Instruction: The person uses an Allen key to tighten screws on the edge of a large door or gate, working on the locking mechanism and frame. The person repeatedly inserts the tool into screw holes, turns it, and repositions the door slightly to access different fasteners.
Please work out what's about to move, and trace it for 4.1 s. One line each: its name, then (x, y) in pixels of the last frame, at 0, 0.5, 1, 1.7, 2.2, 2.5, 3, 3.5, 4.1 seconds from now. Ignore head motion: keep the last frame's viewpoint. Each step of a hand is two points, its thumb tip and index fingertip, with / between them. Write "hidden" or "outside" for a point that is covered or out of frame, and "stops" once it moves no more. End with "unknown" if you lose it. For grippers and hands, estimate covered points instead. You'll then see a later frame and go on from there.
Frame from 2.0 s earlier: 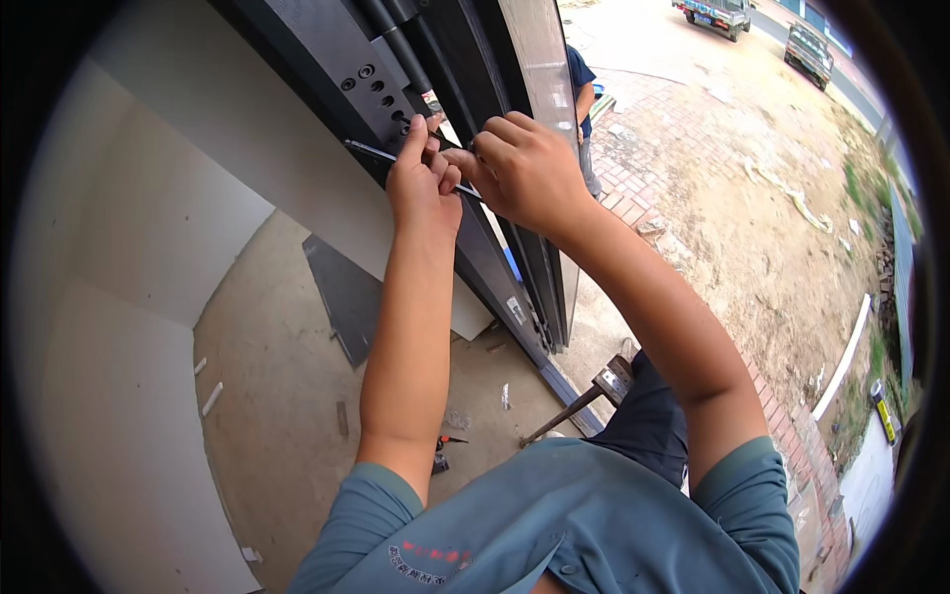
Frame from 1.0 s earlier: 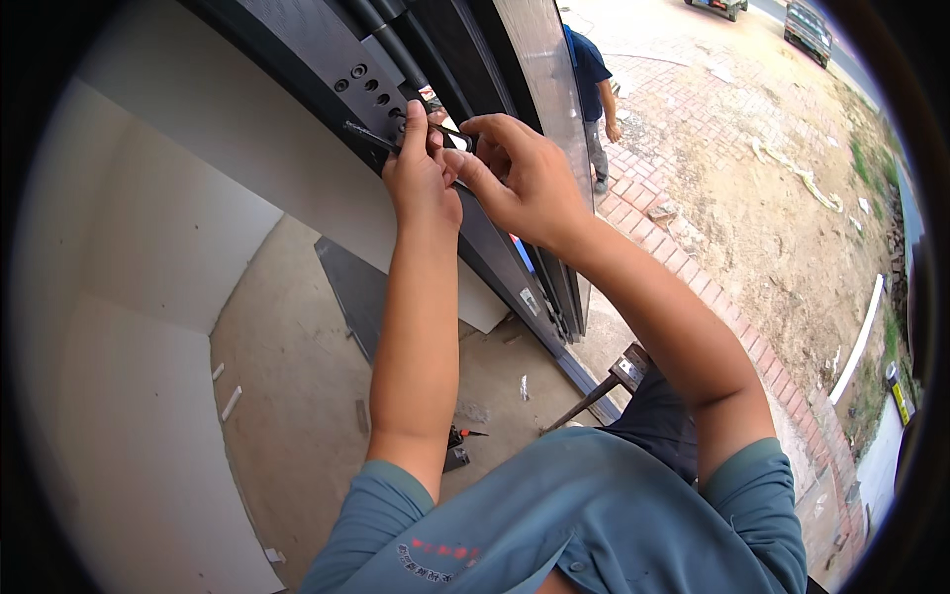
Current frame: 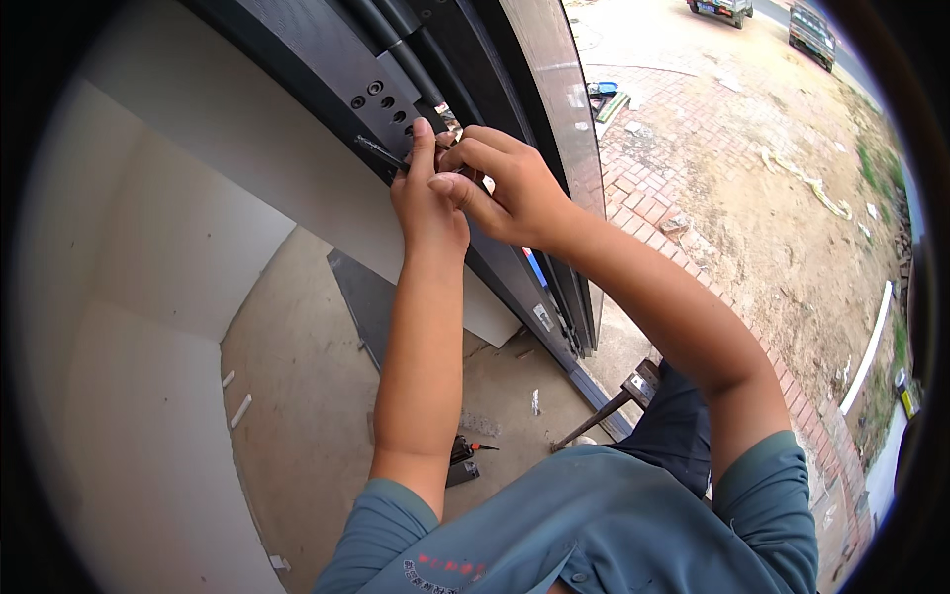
large long Allen key: (398, 163) (449, 159) (453, 149) (444, 152) (460, 154) (456, 150) (457, 161) (410, 160) (405, 154)
small black Allen key: (445, 150) (442, 136) (436, 139) (430, 141) (446, 137) (443, 136) (451, 138) (445, 131) (456, 131)
left hand: (410, 128)/(445, 137) (480, 136)/(475, 112) (480, 114)/(456, 103) (469, 130)/(443, 109) (501, 127)/(491, 113) (489, 127)/(469, 100) (470, 136)/(456, 114) (409, 131)/(457, 107) (413, 116)/(449, 126)
right hand: (440, 185)/(452, 171) (462, 167)/(470, 165) (471, 185)/(469, 169) (506, 174)/(424, 157) (496, 155)/(492, 136) (462, 138)/(481, 157) (480, 155)/(500, 172) (476, 164)/(476, 144) (477, 161)/(502, 160)

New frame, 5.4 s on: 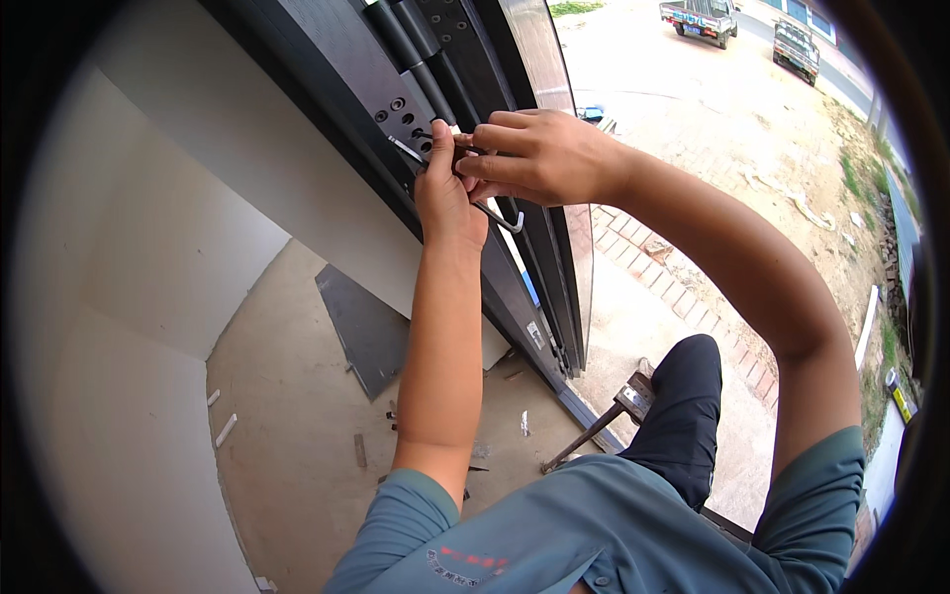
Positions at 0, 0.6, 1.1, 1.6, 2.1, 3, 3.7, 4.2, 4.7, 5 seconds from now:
large long Allen key: (460, 193) (425, 149) (459, 180) (448, 179) (447, 189) (448, 176) (426, 151) (455, 183) (446, 189) (447, 188)
small black Allen key: (460, 146) (462, 138) (473, 136) (461, 136) (470, 175) (460, 142) (460, 143) (465, 141) (460, 153) (459, 153)
left hand: (429, 125)/(463, 143) (439, 119)/(468, 138) (456, 115)/(477, 137) (454, 117)/(467, 140) (447, 132)/(463, 155) (421, 124)/(451, 131) (433, 119)/(468, 123) (439, 115)/(464, 138) (427, 120)/(459, 145) (427, 120)/(455, 149)
right hand: (489, 196)/(471, 166) (468, 130)/(480, 155) (499, 118)/(495, 124) (502, 152)/(500, 113) (481, 204)/(513, 180) (494, 155)/(466, 131) (475, 145)/(476, 200) (474, 134)/(479, 146) (498, 164)/(486, 130) (495, 166)/(491, 139)

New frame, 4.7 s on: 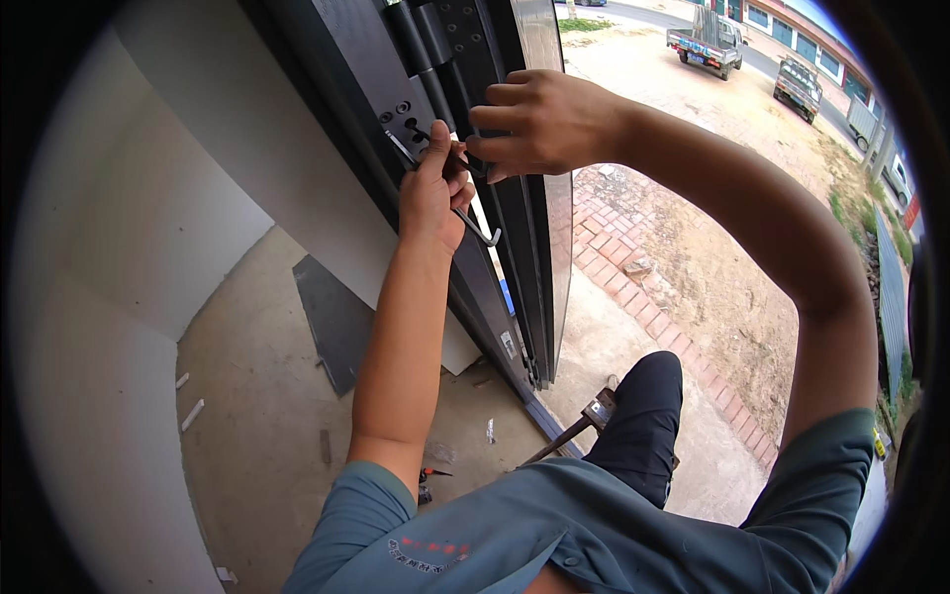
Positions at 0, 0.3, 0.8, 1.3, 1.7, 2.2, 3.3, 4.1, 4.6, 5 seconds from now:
large long Allen key: (442, 193) (444, 193) (436, 199) (471, 209) (466, 295) (283, 29) (308, 4) outside stops
small black Allen key: (462, 160) (460, 160) (454, 176) (481, 156) (533, 184) (496, 95) (464, 71) (431, 101) (458, 75) (464, 128)
left hand: (433, 123)/(460, 151) (433, 123)/(456, 155) (427, 131)/(450, 158) (453, 125)/(477, 154) (471, 232)/(496, 269) outside/(319, 5) outside outside stops
right hand: (497, 175)/(490, 141) (494, 177)/(493, 150) (474, 198)/(478, 167) (501, 169)/(505, 163) (521, 161)/(522, 164) (458, 127)/(445, 118) (425, 122)/(431, 103) (421, 122)/(426, 101) (420, 122)/(431, 98) (420, 131)/(443, 127)

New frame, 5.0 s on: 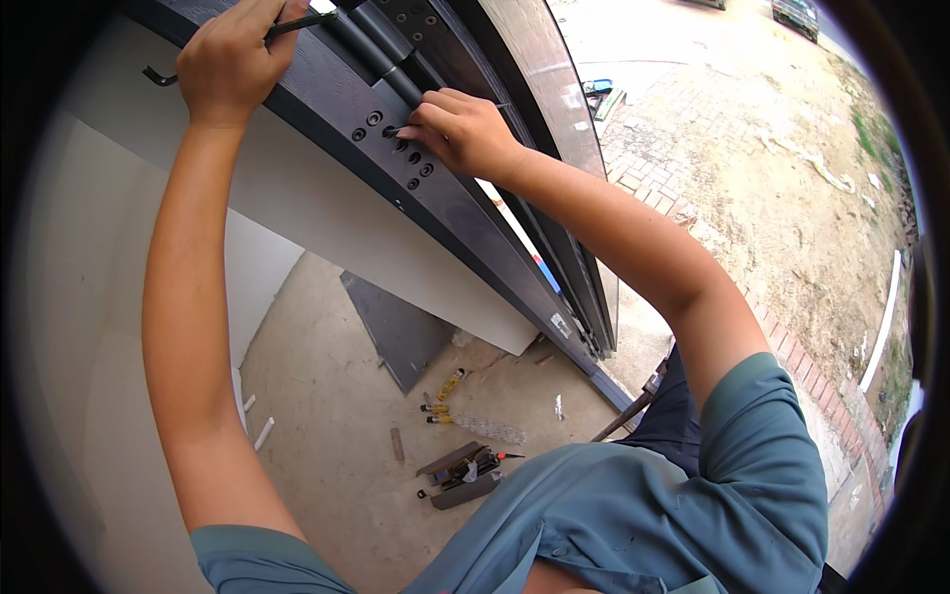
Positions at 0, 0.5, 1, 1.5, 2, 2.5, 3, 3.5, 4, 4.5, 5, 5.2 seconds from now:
large long Allen key: (237, 45) (239, 48) (238, 47) (240, 44) (241, 45) (239, 47) (178, 79) (168, 84) (165, 84) (171, 81) stops
small black Allen key: (450, 120) (427, 122) (429, 139) (435, 147) (425, 145) (422, 156) (422, 156) (420, 162) (416, 167) (413, 154) stops
right hand: (403, 136)/(426, 125) (402, 135)/(423, 125) (402, 137)/(426, 132) (401, 140)/(424, 141) (401, 139)/(433, 151) (394, 147)/(422, 158) (443, 184)/(468, 192) (448, 206)/(466, 207) (442, 219)/(458, 219) (422, 175)/(434, 168) stops

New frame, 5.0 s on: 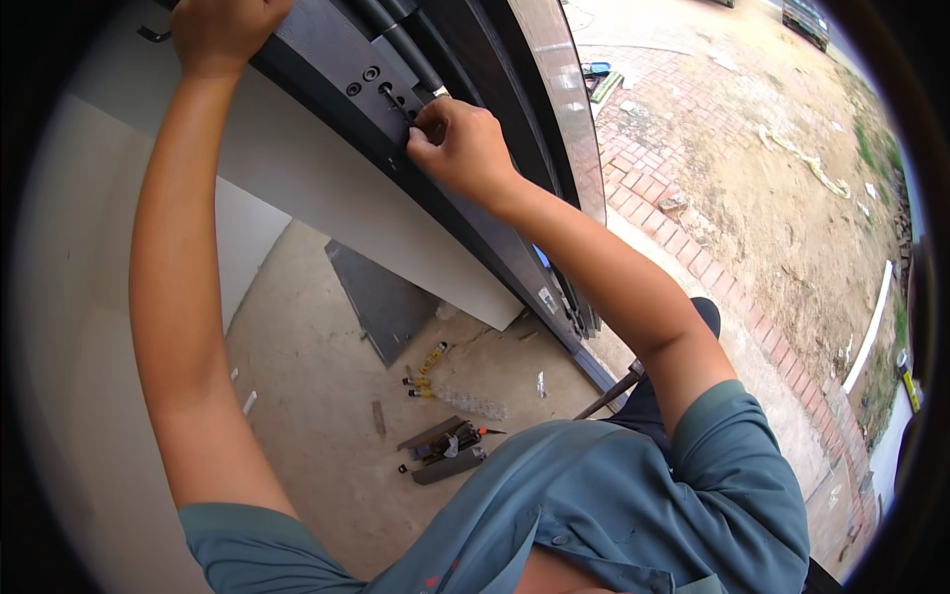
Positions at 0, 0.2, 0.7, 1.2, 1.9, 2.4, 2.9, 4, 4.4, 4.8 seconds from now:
large long Allen key: (163, 34) (168, 28) outside (338, 48) (533, 368) (628, 310) (660, 309) (633, 298) stops
small black Allen key: (404, 113) (409, 110) (489, 180) (585, 269) (557, 383) (641, 316) (673, 314) (647, 301) stops
left hand: outside outside outside (427, 3)/(378, 34) (524, 344)/(557, 353) (603, 385)/(606, 397) (642, 369)/(630, 366) (637, 348)/(634, 365) (637, 365)/(635, 370) (637, 367)/(635, 369)
right hand: (417, 133)/(425, 127) (422, 132)/(431, 126) (481, 195)/(473, 186) (577, 282)/(576, 281) (551, 395)/(552, 395) (640, 340)/(647, 341) (675, 316)/(678, 308) (650, 301)/(644, 294) stops

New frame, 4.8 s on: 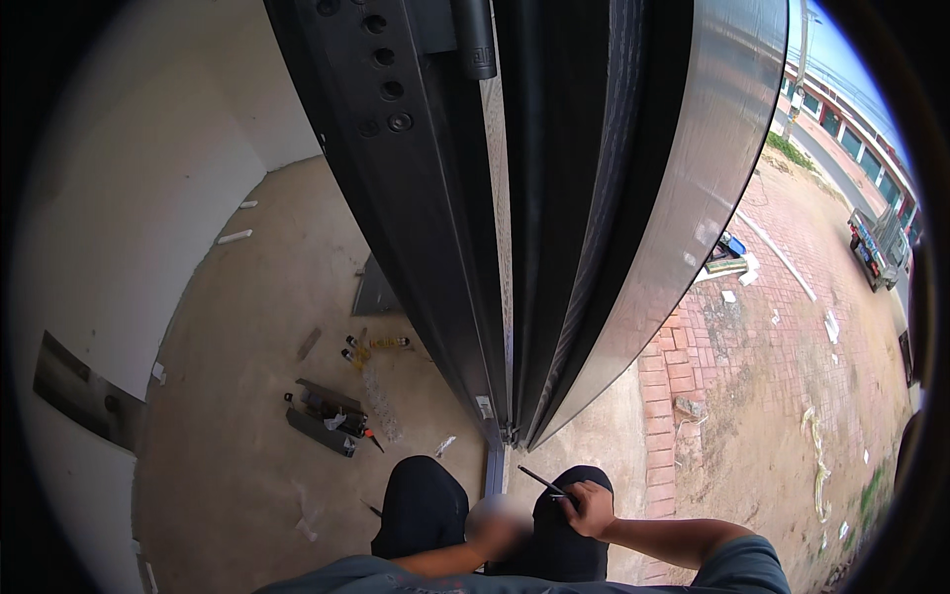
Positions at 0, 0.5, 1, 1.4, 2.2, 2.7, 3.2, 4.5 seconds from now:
large long Allen key: (552, 487) hidden hidden hidden (632, 490) (613, 446) (593, 440) (600, 477)
left hand: (511, 523)/(508, 523) (527, 523)/(520, 523) (355, 189)/(304, 161) outside outside outside outside unknown
right hand: (562, 500)/(566, 493) (572, 518)/(577, 510) (585, 546)/(592, 542) (600, 548)/(610, 553) (646, 507)/(654, 507) (631, 460)/(634, 460) (616, 451)/(619, 453) (604, 499)/(605, 496)

